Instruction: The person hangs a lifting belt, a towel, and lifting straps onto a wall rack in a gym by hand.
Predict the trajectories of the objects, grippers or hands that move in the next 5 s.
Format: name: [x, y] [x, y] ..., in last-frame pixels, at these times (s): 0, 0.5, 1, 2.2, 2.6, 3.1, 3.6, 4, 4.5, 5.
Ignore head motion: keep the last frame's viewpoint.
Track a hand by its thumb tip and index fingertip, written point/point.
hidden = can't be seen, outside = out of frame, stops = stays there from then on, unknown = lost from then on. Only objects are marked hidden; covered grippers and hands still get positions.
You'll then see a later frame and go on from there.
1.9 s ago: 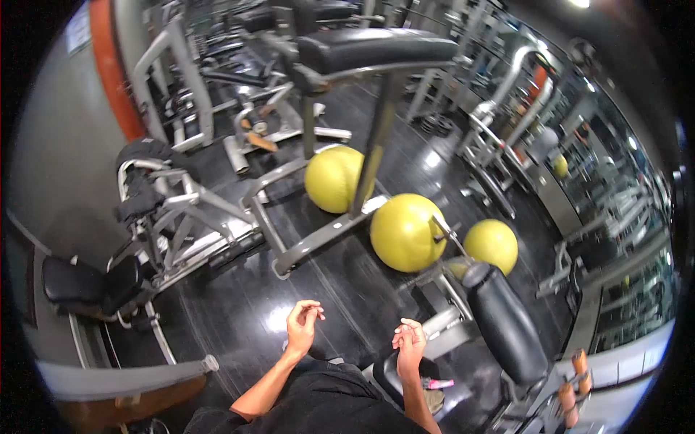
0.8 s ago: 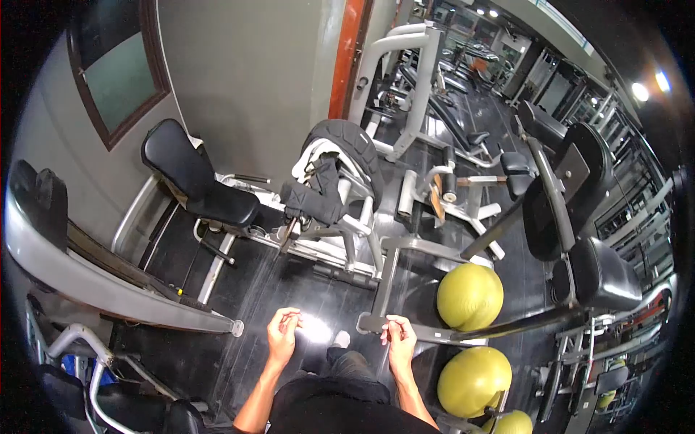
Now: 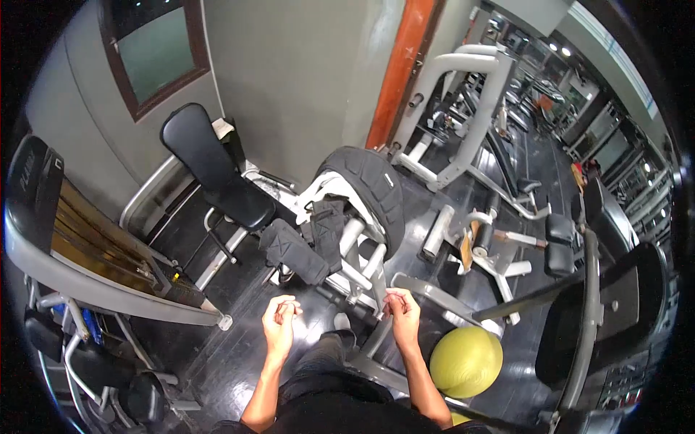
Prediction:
black padded lifting belt: [369, 184] [369, 184] [369, 184] [353, 182] [355, 184] [359, 187] [353, 191] [350, 195] [372, 161] [401, 122]
left hand: [292, 305]/[293, 299] [331, 239]/[333, 235] [363, 221]/[362, 214] [375, 169]/[354, 165] [374, 170]/[354, 166] [371, 172]/[344, 180] [370, 180]/[344, 190] [372, 193]/[365, 203] [394, 164]/[385, 171] [418, 127]/[404, 128]
right hand: [391, 296]/[386, 292] [411, 221]/[405, 217] [417, 194]/[412, 191] [367, 156]/[361, 157] [367, 159]/[360, 158] [368, 161]/[361, 161] [346, 157]/[335, 154] [331, 159]/[323, 160] [354, 117]/[349, 113] [389, 81]/[388, 73]

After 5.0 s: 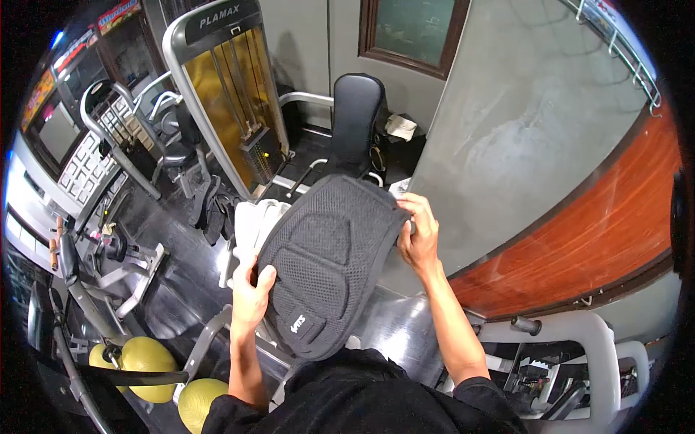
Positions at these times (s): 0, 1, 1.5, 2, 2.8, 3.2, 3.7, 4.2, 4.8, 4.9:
black padded lifting belt: [324, 260] [404, 225] [380, 199] [397, 226] [357, 275] [405, 322] [418, 327] [414, 313] [408, 282] [409, 282]
left hand: [272, 267]/[268, 247] [356, 200]/[378, 199] [324, 154]/[368, 157] [353, 121]/[375, 129] [338, 352]/[353, 317] [386, 349]/[396, 315] [397, 310]/[404, 310] [357, 276]/[380, 279] [369, 255]/[386, 255] [373, 255]/[389, 255]
right hand: [401, 216]/[401, 203] [444, 238]/[441, 217] [399, 345]/[412, 307] [388, 362]/[404, 326] [404, 391]/[405, 370] [423, 389]/[437, 377] [456, 327]/[449, 320] [493, 303]/[492, 287] [464, 337]/[470, 325] [461, 340]/[467, 326]

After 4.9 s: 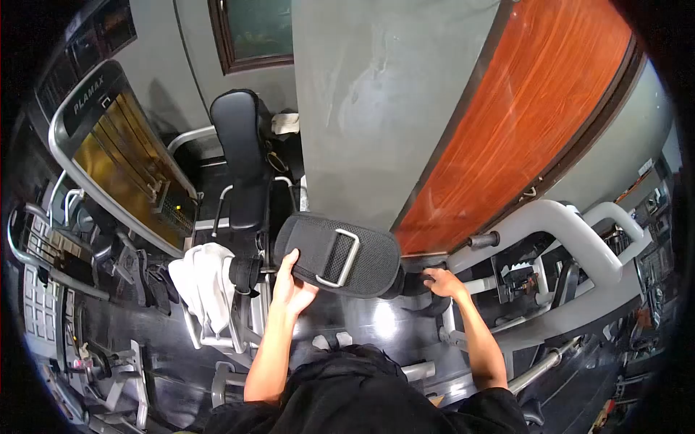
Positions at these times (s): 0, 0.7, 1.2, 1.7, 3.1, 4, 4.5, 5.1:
black padded lifting belt: [345, 258] [363, 292] [351, 293] [355, 288] [354, 286] [346, 291] [343, 289] [354, 291]
left hand: [294, 251]/[310, 244] [326, 273]/[347, 279] [323, 254]/[338, 258] [320, 243]/[344, 244] [333, 272]/[332, 256] [350, 299]/[348, 275] [356, 309]/[359, 281] [358, 330]/[355, 316]
right hand: [425, 283]/[424, 269] [398, 268]/[387, 263] [376, 316]/[374, 289] [374, 330]/[368, 312] [401, 306]/[400, 299] [386, 308]/[380, 288] [384, 296]/[385, 282] [418, 254]/[424, 252]

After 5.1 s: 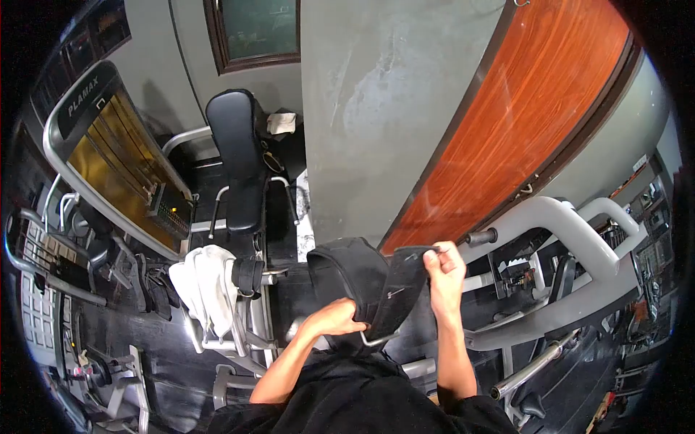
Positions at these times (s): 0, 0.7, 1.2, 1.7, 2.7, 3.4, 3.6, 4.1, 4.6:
black padded lifting belt: [361, 291] [374, 301] [376, 298] [390, 295] [372, 265] [361, 261] [349, 259] [332, 252] [362, 283]
left hand: [365, 329]/[360, 315] [375, 338]/[372, 321] [370, 312]/[377, 296] [389, 308]/[389, 294] [336, 255]/[340, 251] [272, 240]/[288, 228] [269, 245]/[286, 231] [301, 261]/[311, 245] [381, 292]/[391, 279]
right hand: [425, 252]/[431, 250] [457, 183]/[460, 192] [496, 137]/[493, 146] [525, 100]/[519, 103] [610, 239]/[602, 224] [496, 308]/[496, 293] [458, 300]/[458, 285] [410, 290]/[414, 279] [397, 293]/[389, 273]

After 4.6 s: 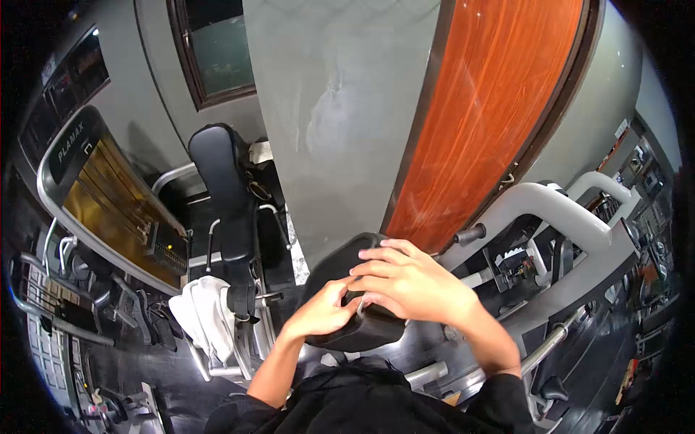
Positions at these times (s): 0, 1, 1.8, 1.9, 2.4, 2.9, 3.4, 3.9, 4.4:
black padded lifting belt: [350, 295] [348, 161] [260, 101] [259, 102] [271, 109] stops
small black strap with metal rings: [241, 301] [241, 301] [241, 301] [241, 301] [241, 301] [241, 301] [241, 302] [250, 298] [269, 293]
left hand: [360, 300]/[369, 287] [286, 64]/[288, 85] outside outside [157, 24]/[171, 18] [181, 278]/[185, 274] [248, 320]/[232, 313] [255, 314]/[239, 311] [270, 304]/[272, 301]
right hand: [369, 299]/[359, 280] [306, 69]/[326, 69] outside outside outside [231, 250]/[223, 251] [249, 296]/[252, 284] [257, 295]/[252, 275] [284, 294]/[275, 275]

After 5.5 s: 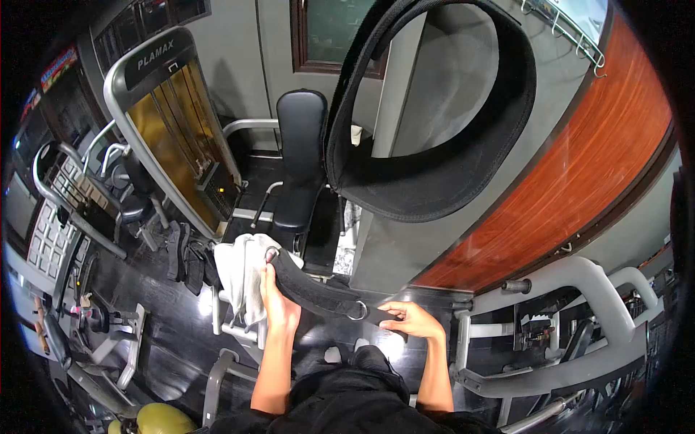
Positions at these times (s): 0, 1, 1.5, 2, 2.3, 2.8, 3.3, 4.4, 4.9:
small black strap with metal rings: [324, 297] [366, 332] [389, 339] [394, 346] [396, 349] [389, 334] [380, 315] [379, 314] [371, 312]
left hand: [267, 265]/[274, 253] [350, 292]/[354, 298] [392, 319]/[392, 322] [400, 329]/[397, 331] [400, 331]/[399, 333] [379, 320]/[384, 316] [367, 298]/[371, 300] [352, 298]/[349, 300] [334, 298]/[331, 301]
right hand: [380, 324]/[374, 314] [442, 291]/[434, 277] [405, 321]/[400, 316] [406, 330]/[400, 321] [408, 336]/[406, 320] [387, 307]/[391, 302] [383, 307]/[382, 297] [396, 330]/[394, 328] [409, 339]/[409, 336]

